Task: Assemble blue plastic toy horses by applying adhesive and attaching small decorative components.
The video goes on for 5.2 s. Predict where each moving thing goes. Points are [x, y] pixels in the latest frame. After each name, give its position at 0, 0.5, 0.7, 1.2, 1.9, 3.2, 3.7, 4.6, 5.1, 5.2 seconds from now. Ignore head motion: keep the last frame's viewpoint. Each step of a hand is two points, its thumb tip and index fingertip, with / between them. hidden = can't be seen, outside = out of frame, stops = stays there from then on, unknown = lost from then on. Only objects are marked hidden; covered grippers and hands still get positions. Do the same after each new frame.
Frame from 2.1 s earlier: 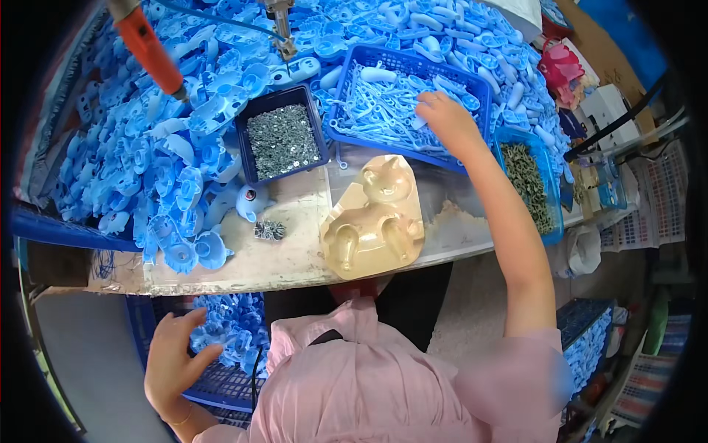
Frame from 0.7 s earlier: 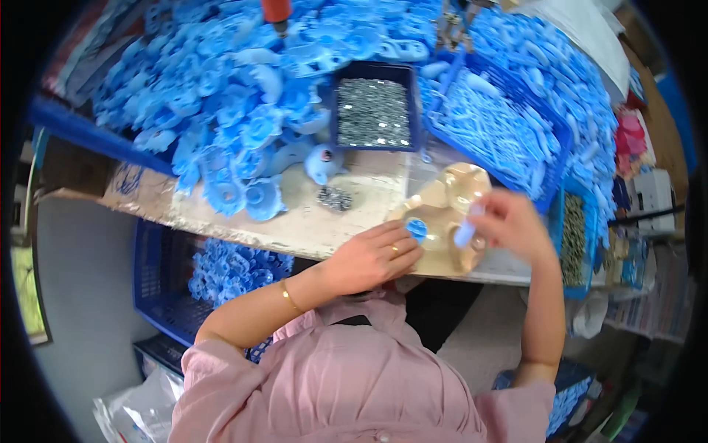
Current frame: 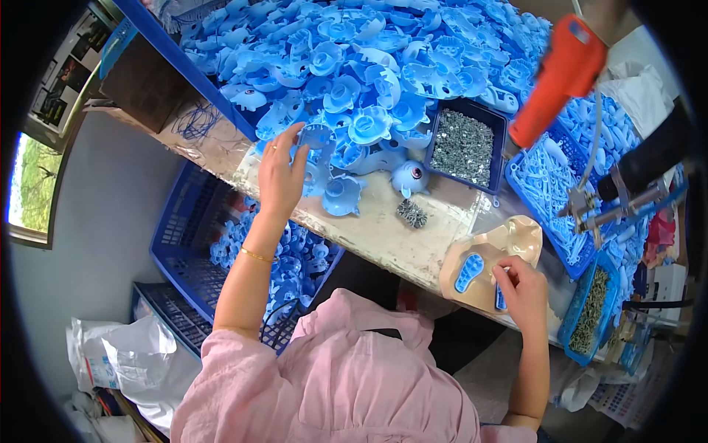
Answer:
blue toy horse body shell: [325, 169] [470, 266] [503, 261] [500, 262] [502, 258] [521, 267] [506, 259] stops
thin blue rod with eyelet: hidden hidden hidden hidden hidden [533, 283] [511, 289] [508, 305] [514, 306] [516, 306]
small metal spring: hidden hidden hidden hidden hidden hidden hidden [591, 313] [525, 308] [524, 307]
left hand: [303, 150]/[298, 129] [438, 256]/[436, 213] [479, 272]/[471, 234] [458, 285]/[483, 234] [458, 285]/[490, 249] [506, 292]/[533, 262] [500, 297]/[499, 290] [500, 308]/[498, 305] [512, 307]/[508, 297] [515, 310]/[511, 300]
right hand: [498, 270]/[504, 268] [450, 313]/[463, 284] [494, 306]/[494, 278] [492, 299]/[484, 274] [488, 294]/[479, 272] [537, 290]/[539, 286] [591, 319]/[597, 317] [595, 315]/[596, 309] [527, 315]/[529, 307] [526, 315]/[528, 307]

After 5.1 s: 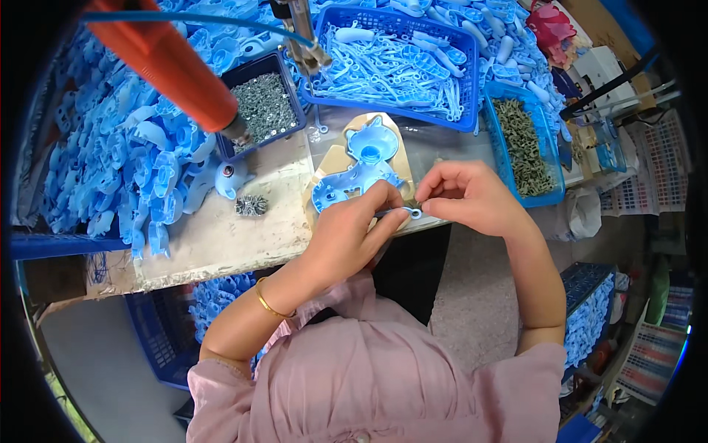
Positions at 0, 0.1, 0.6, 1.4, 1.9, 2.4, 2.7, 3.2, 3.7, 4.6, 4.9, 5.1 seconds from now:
orange electric screwdriver: [164, 64] [164, 64] [164, 64] [164, 64] [164, 64] [164, 64] [138, 48] [218, 13] [231, 23] [292, 80] [308, 90] [309, 89]
blue toy horse body shell: [361, 172] [361, 172] [361, 172] [356, 177] [351, 174] [306, 191] [261, 190] [261, 190] [261, 190] [281, 201] [298, 204] [299, 205]
thin blue rod with eyelet: [400, 212] [399, 213] [380, 215] [354, 185] [359, 189] [348, 192] [348, 192] [348, 192] [348, 192] hidden hidden hidden
small metal spring: [418, 204] [415, 204] [395, 211] [382, 176] hidden hidden hidden hidden hidden hidden hidden hidden
left hand: [400, 214]/[391, 207] [403, 216]/[393, 208] [388, 224]/[382, 219] [343, 199]/[334, 178] [345, 198]/[338, 194] [333, 185]/[324, 179] [259, 159]/[260, 153] [281, 122]/[279, 113] [297, 139]/[293, 134] [347, 212]/[326, 160] [351, 221]/[329, 172] [350, 219]/[331, 172]
right hand: [427, 209]/[421, 199] [424, 210]/[420, 201] [401, 222]/[398, 208] [384, 183]/[383, 168] [387, 186]/[381, 176] [219, 99]/[215, 66] [127, 51]/outside [209, 45]/[226, 23] [233, 63]/[240, 47] [291, 136]/[284, 111] [300, 138]/[295, 118] [300, 135]/[297, 116]

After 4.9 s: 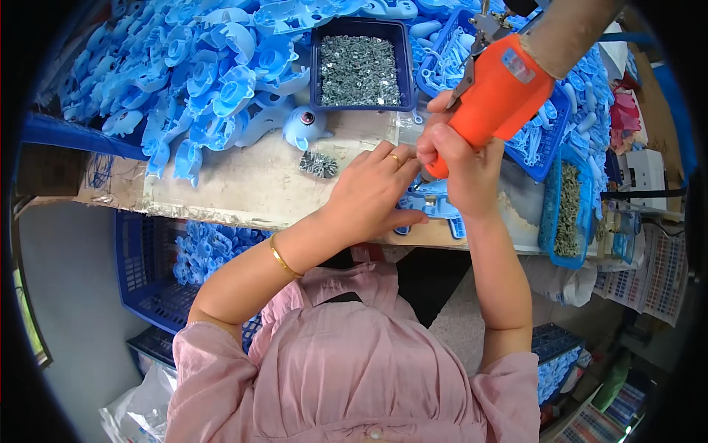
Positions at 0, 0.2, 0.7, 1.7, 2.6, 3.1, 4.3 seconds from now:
orange electric screwdriver: [494, 100] [499, 99] [499, 111] outside stops
black screwdriver with feed tubes: outside outside outside outside [639, 139] [569, 36] [484, 0]
blue toy horse body shell: [431, 199] [431, 200] [429, 202] [484, 180] [486, 183] [531, 216] hidden
blue toy front leg: [457, 227] [457, 227] [457, 227] [457, 227] [457, 227] [445, 251] hidden
left hand: [416, 220]/[416, 165] [416, 217]/[417, 166] [416, 215]/[416, 167] [411, 204]/[421, 178] [435, 217]/[445, 205] [426, 234]/[429, 218] [410, 208]/[441, 196]
right hand: [435, 128]/[430, 104] [440, 126]/[435, 104] [433, 137]/[435, 121] unknown

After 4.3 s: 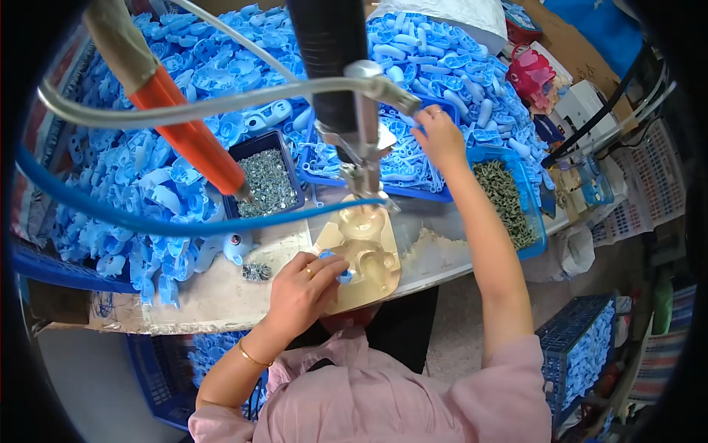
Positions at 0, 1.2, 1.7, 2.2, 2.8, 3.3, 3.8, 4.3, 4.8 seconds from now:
blue toy horse body shell: hidden hidden hidden hidden hidden [127, 220] [363, 227] [352, 243] [354, 244]
blue toy hind leg: [337, 268] [322, 275] [323, 283] [323, 277] [318, 293] stops
left hand: [329, 283]/[344, 265] [318, 295]/[328, 275] [325, 304]/[333, 282] [332, 303]/[332, 285] [183, 199]/[173, 206] [97, 272]/[101, 247] [293, 298]/[281, 252] [331, 297]/[310, 243] [329, 296]/[316, 245]
right hand: [414, 126]/[417, 116] [427, 89]/[437, 89] [449, 93]/[444, 100] [360, 263]/[375, 257] [354, 253]/[370, 255] [350, 267]/[365, 269] [365, 279]/[361, 242] [364, 285]/[342, 274] [364, 288]/[341, 276]

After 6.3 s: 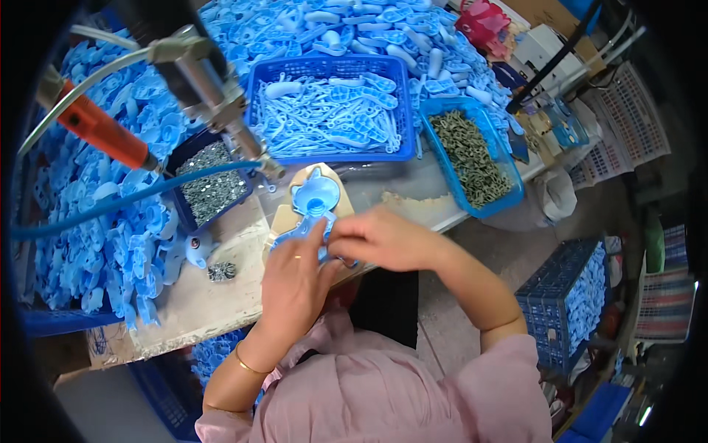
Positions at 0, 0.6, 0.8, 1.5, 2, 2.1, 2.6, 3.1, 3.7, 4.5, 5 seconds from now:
orange electric screwdriver: [100, 124] [100, 124] [100, 124] [100, 124] [100, 124] [100, 124] [100, 124] [100, 124] [100, 124] [111, 120] [167, 86]
blue toy horse body shell: [310, 216] [309, 224] [309, 224] [309, 224] [309, 224] [309, 224] [309, 224] [304, 232] [305, 230] [260, 260] [260, 260]
thin blue rod with eyelet: hidden [345, 257] [342, 256] [346, 256] [337, 247] [335, 251] [336, 256] [307, 249] [310, 245] [297, 250] [297, 250]
small metal spring: hidden hidden hidden [462, 152] [356, 222] [349, 235] [343, 247] [337, 233] hidden hidden hidden
left hand: [328, 266]/[320, 223] [337, 274]/[342, 253] [334, 273]/[340, 253] [338, 267]/[345, 258] [337, 255]/[338, 250] [337, 253]/[334, 248] [337, 259]/[325, 254] [308, 263]/[288, 231] [299, 256]/[289, 249] [238, 226]/[236, 214] [224, 196]/[226, 193]
right hand: [334, 241]/[333, 242] [459, 129]/[467, 133] [466, 131]/[471, 135] [472, 139]/[466, 140] [365, 217]/[354, 208] [352, 223]/[344, 219] [342, 239]/[342, 239] [338, 238]/[332, 222] [334, 235]/[328, 225] [93, 130]/[105, 74] [152, 138]/[165, 96]

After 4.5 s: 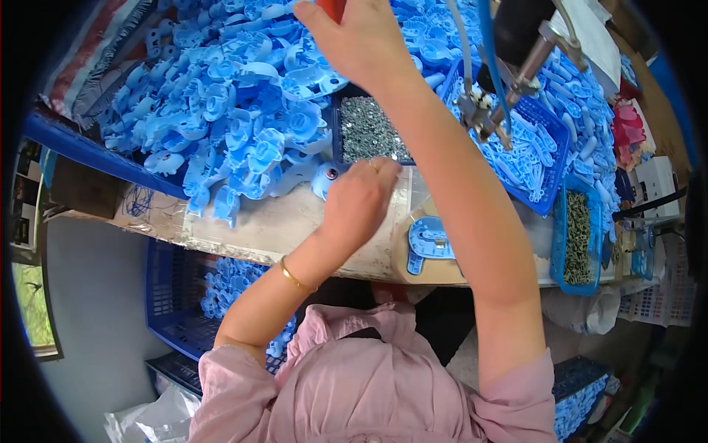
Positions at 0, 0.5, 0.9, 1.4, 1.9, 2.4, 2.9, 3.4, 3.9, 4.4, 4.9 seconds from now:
orange electric screwdriver: [330, 11] [412, 25] [442, 50] [492, 108] [484, 149] [472, 166] [451, 113] [329, 54] stops
black screwdriver with feed tubes: [525, 28] [525, 28] [525, 28] [525, 28] [525, 28] [525, 28] [502, 45] [482, 60] [584, 130] [593, 157] [554, 83]
blue toy horse body shell: [431, 237] [431, 237] [431, 237] [431, 237] [431, 237] [429, 243] [435, 236] [447, 223] [454, 222] [458, 220] [458, 232]
blue toy front leg: [461, 265] [461, 265] [461, 265] [461, 265] [461, 265] [461, 265] [461, 265] [461, 265] [461, 265] [461, 265] [455, 283]
left hand: [386, 185]/[390, 174] [369, 149]/[371, 148] [385, 155]/[385, 151] [424, 218]/[416, 209] [429, 255]/[420, 210] [425, 261]/[417, 209] [426, 248]/[408, 195] [421, 255]/[423, 220] [441, 265]/[447, 244] [443, 259]/[448, 246] [428, 277]/[431, 261]
right hand: [308, 5]/outside [375, 58]/[400, 32] [407, 91]/[409, 65] [429, 148]/[426, 116] [433, 182]/[431, 151] [424, 192]/[427, 177] [401, 146]/[407, 111] unknown

